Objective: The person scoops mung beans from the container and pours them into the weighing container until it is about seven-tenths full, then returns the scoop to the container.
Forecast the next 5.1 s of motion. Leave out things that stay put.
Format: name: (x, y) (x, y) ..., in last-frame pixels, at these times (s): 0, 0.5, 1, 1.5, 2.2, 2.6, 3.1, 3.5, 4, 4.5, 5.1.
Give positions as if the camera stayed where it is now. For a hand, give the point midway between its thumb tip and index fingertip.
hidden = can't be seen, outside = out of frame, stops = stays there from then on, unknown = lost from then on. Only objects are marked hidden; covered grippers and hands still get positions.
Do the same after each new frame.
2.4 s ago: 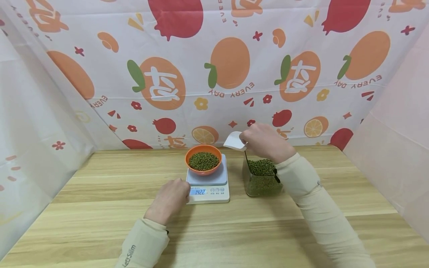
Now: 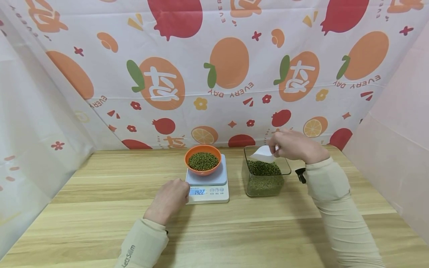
white plastic scoop: (264, 154) (268, 160) (269, 165) (271, 168) (275, 172) (272, 173) (269, 175) (267, 175) (266, 175) (264, 175) (259, 172)
right hand: (265, 156) (266, 159) (266, 163) (267, 162) (269, 159) (264, 165) (261, 165) (262, 165) (262, 167) (260, 168) (254, 171)

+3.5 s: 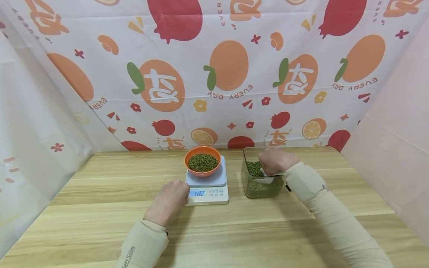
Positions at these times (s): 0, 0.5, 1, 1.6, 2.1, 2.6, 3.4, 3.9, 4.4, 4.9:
white plastic scoop: (267, 176) (265, 177) (263, 176) (258, 174) (256, 173) (256, 168) (256, 164) (258, 161) (262, 159) (264, 158)
right hand: (261, 167) (261, 168) (260, 170) (253, 173) (254, 174) (254, 171) (260, 167) (259, 166) (264, 166) (266, 167)

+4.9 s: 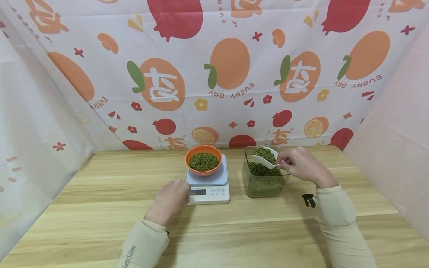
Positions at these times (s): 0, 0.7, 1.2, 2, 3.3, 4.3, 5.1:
white plastic scoop: (265, 157) (266, 156) (263, 150) (249, 145) (228, 143) (218, 145) (214, 150)
right hand: (268, 166) (269, 166) (265, 160) (251, 156) (230, 150) (219, 152) (214, 153)

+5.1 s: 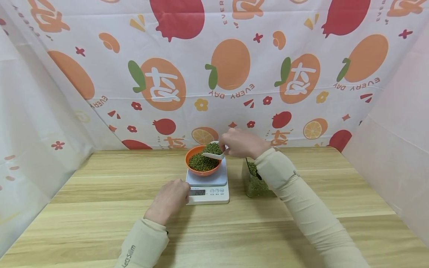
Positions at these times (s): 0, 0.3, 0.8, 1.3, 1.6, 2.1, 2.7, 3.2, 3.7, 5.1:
white plastic scoop: (214, 150) (212, 152) (212, 153) (215, 150) (218, 148) (218, 147) (218, 147) (219, 147) (219, 146) (236, 146)
right hand: (214, 153) (212, 153) (210, 151) (215, 145) (217, 141) (218, 140) (217, 141) (218, 141) (221, 143) (237, 151)

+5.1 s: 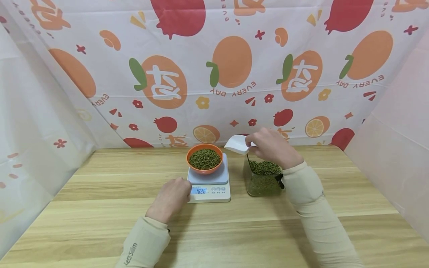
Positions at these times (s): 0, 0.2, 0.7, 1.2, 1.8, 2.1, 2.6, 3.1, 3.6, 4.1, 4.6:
white plastic scoop: (237, 144) (241, 144) (248, 143) (257, 145) (263, 147) (266, 151) (269, 157) (270, 162) (271, 167) (273, 168) (275, 172)
right hand: (238, 149) (241, 149) (250, 149) (258, 150) (265, 152) (269, 154) (269, 158) (268, 162) (269, 164) (270, 165) (272, 161)

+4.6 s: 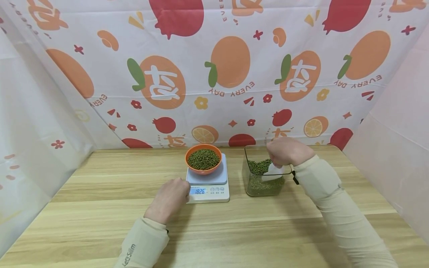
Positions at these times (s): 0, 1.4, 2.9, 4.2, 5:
white plastic scoop: (273, 172) (265, 176) (259, 170) (260, 162) (259, 154)
right hand: (271, 161) (265, 170) (256, 170) (262, 166) (263, 161)

